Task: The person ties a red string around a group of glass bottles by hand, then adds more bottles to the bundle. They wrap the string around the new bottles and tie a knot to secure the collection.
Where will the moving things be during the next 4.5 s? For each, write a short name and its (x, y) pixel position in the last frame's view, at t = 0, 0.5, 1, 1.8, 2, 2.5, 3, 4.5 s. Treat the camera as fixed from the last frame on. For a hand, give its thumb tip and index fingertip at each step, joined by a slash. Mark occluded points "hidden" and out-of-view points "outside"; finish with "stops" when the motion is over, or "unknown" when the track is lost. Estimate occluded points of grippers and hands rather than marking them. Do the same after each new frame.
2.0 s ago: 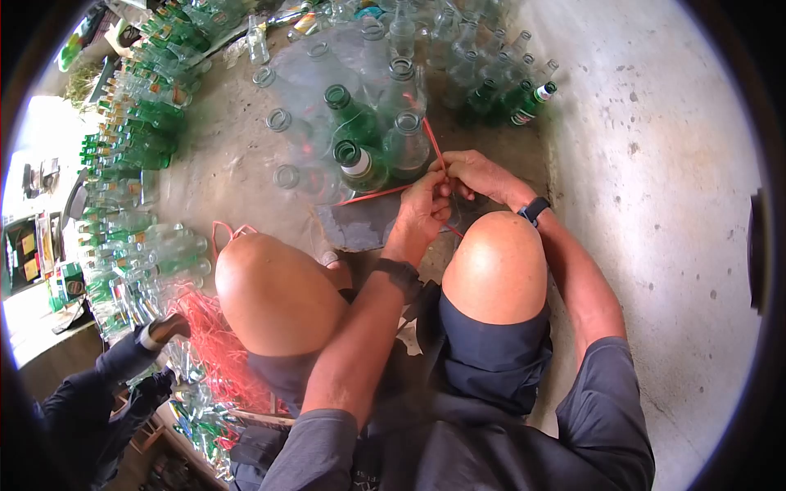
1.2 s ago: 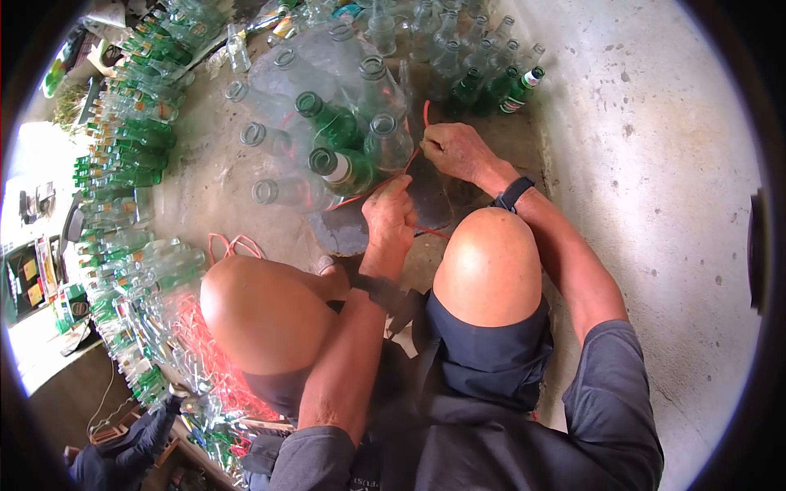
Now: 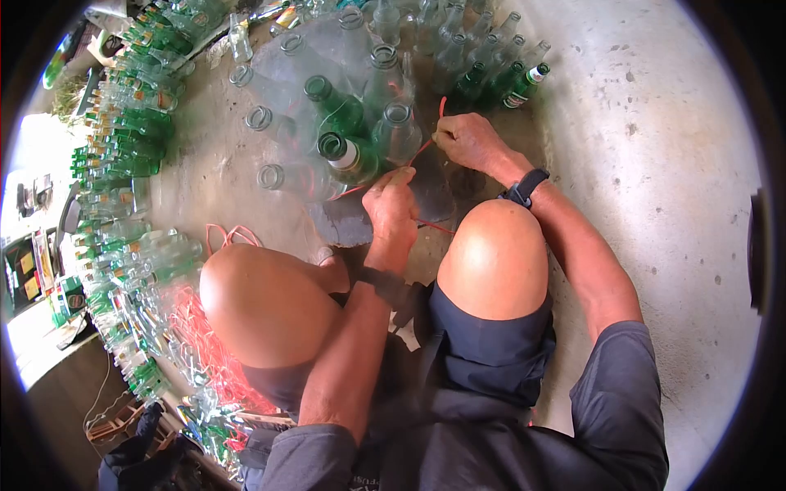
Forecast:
left hand: (412, 169)/(409, 171) (417, 166)/(417, 165) (424, 169)/(431, 172) (416, 173)/(428, 176) (414, 171)/(422, 173) (412, 173)/(416, 174) (420, 176)/(418, 173) (416, 162)/(419, 167)
right hand: (440, 137)/(447, 141) (450, 176)/(457, 187) (435, 160)/(439, 170) (418, 163)/(421, 167) (419, 163)/(421, 168) (419, 163)/(421, 170) (420, 165)/(422, 169) (424, 165)/(430, 169)

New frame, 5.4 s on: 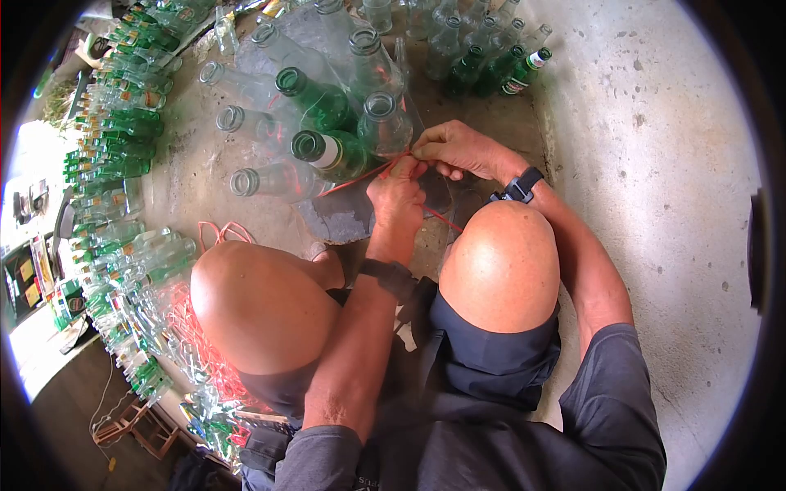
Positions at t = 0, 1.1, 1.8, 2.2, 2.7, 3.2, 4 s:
left hand: (413, 155)/(407, 153) (417, 156)/(409, 155) (419, 157)/(413, 156) (419, 157)/(414, 155) (408, 161)/(412, 167) (404, 164)/(405, 168) (427, 214)/(428, 203)
right hand: (417, 153)/(417, 159) (418, 142)/(420, 156) (415, 148)/(421, 159) (416, 147)/(419, 155) (414, 135)/(413, 144) (412, 133)/(412, 141) (435, 99)/(429, 84)

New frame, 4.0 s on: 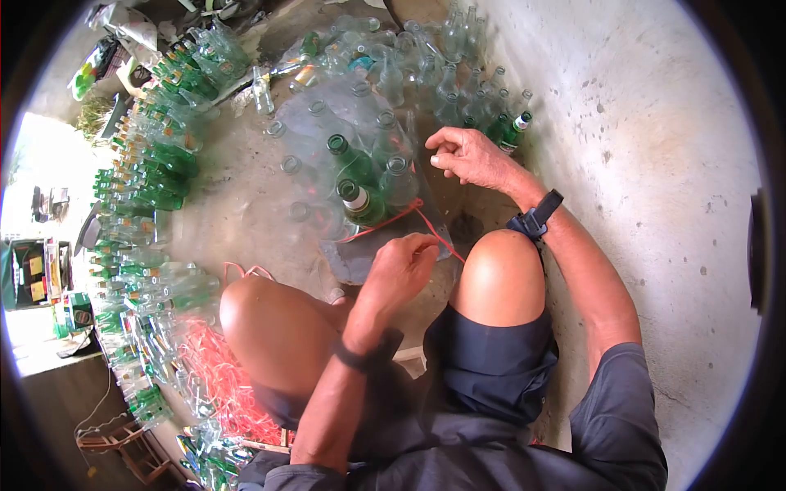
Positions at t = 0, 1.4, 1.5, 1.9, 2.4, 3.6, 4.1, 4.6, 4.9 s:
clear glass bottle: (308, 178) (308, 178) (308, 178) (311, 181) (307, 182) (296, 188) stops
left hand: (430, 246)/(431, 240) (283, 179)/(274, 149) (292, 181)/(284, 149) (314, 185)/(313, 165) (310, 185)/(308, 167) (299, 190)/(296, 176) stops
right hand: (435, 161)/(431, 150) (428, 118)/(428, 105) (408, 133)/(403, 109) (382, 150)/(380, 132) (387, 144)/(388, 129) (394, 145)/(395, 129) (387, 142)/(393, 122) (328, 158)/(334, 136) (328, 157)/(342, 144)

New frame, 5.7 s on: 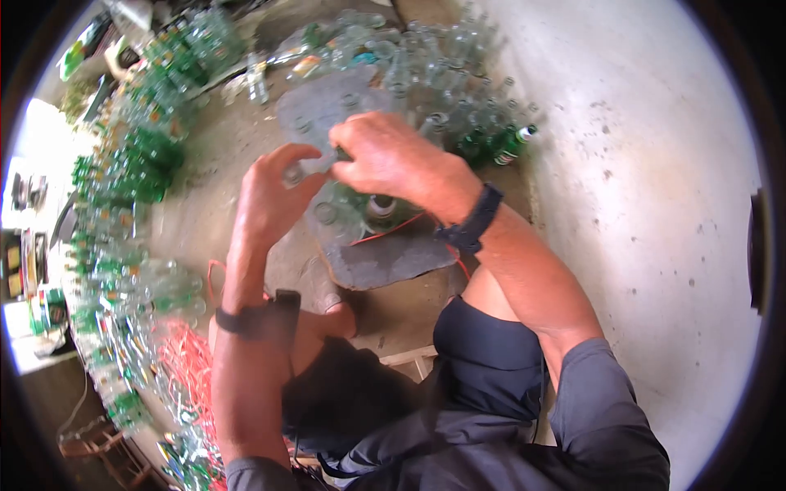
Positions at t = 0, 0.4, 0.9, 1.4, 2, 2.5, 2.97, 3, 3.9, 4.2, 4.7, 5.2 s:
plain green glass bottle: hidden hidden hidden (473, 141) (468, 142) (495, 147) (531, 84) (526, 78) (400, 96) (387, 116) (383, 119) (384, 124)
clear glass bottle: (309, 188) (314, 186) (327, 181) (327, 181) (327, 181) hidden hidden hidden hidden hidden hidden hidden
left hand: (316, 178)/(313, 150) (324, 173)/(327, 145) (346, 169)/(340, 142) stops
right hand: (339, 165)/(348, 146) (354, 169)/(354, 149) (393, 142)/(384, 122) (496, 136)/(498, 119) (467, 133)/(477, 127) (517, 123)/(530, 127) (616, 28)/(617, 45) (612, 20)/(613, 37) (430, 15)/(451, 29) (400, 48)/(441, 52) (383, 58)/(415, 54) (376, 72)/(421, 68)

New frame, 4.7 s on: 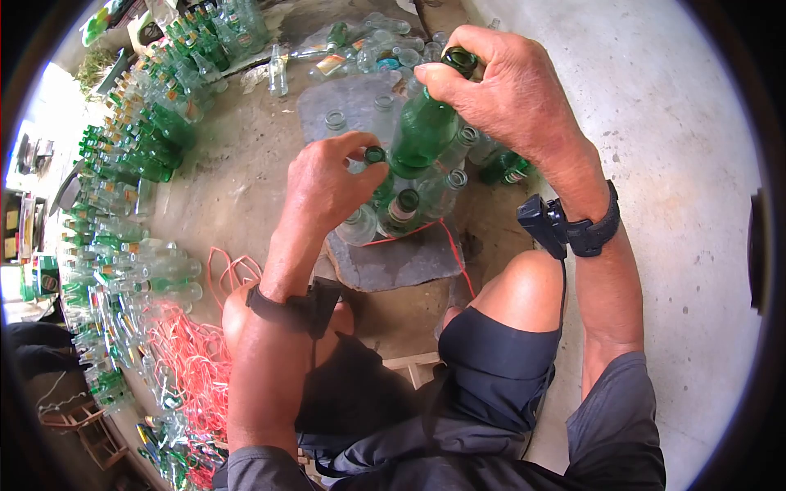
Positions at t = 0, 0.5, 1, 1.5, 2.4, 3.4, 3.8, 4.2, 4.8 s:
plain green glass bottle: (425, 126) (430, 132) (428, 150) (416, 164) (410, 170) (420, 167) (439, 154) (472, 141) (606, 157)
right hand: (432, 68)/(461, 69) (425, 80)/(465, 83) (417, 116)/(444, 106) (408, 142)/(433, 131) (406, 145)/(423, 137) (405, 136)/(429, 136) (422, 103)/(448, 108) (436, 72)/(477, 82) (649, 113)/(653, 145)

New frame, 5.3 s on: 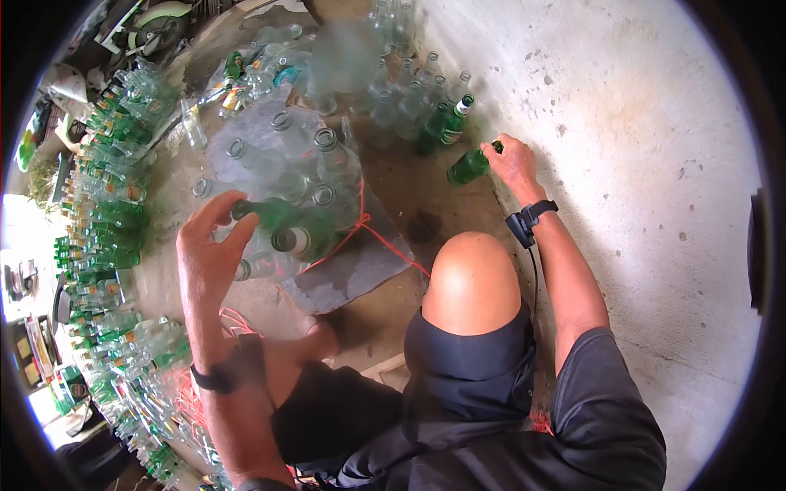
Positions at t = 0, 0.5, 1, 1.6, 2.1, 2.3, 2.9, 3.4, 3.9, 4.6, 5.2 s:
red string: (364, 220) (364, 220) (364, 220) (358, 228) (363, 223) (360, 224) (361, 223) (363, 224) (367, 220) (400, 212) (404, 237)
plain green glass bottle: (470, 166) (473, 182) (470, 185) (461, 196) stops
left hand: (248, 219)/(241, 199) (250, 223)/(241, 198) (250, 227)/(239, 195) (250, 228)/(242, 196) (251, 227)/(242, 195) (252, 228)/(241, 195) (251, 228)/(243, 195) (249, 228)/(243, 199) (250, 229)/(242, 196) (239, 231)/(227, 202) (339, 286)/(335, 262)
right hand: (483, 145)/(499, 152) (490, 163)/(504, 166) (489, 159)/(505, 150) (358, 239)/(369, 222) (366, 225)/(372, 226) (372, 221)/(373, 222) (391, 206)/(393, 215) (396, 221)/(394, 224) (363, 203)/(364, 208) (393, 186)/(389, 191) (392, 203)/(387, 208)

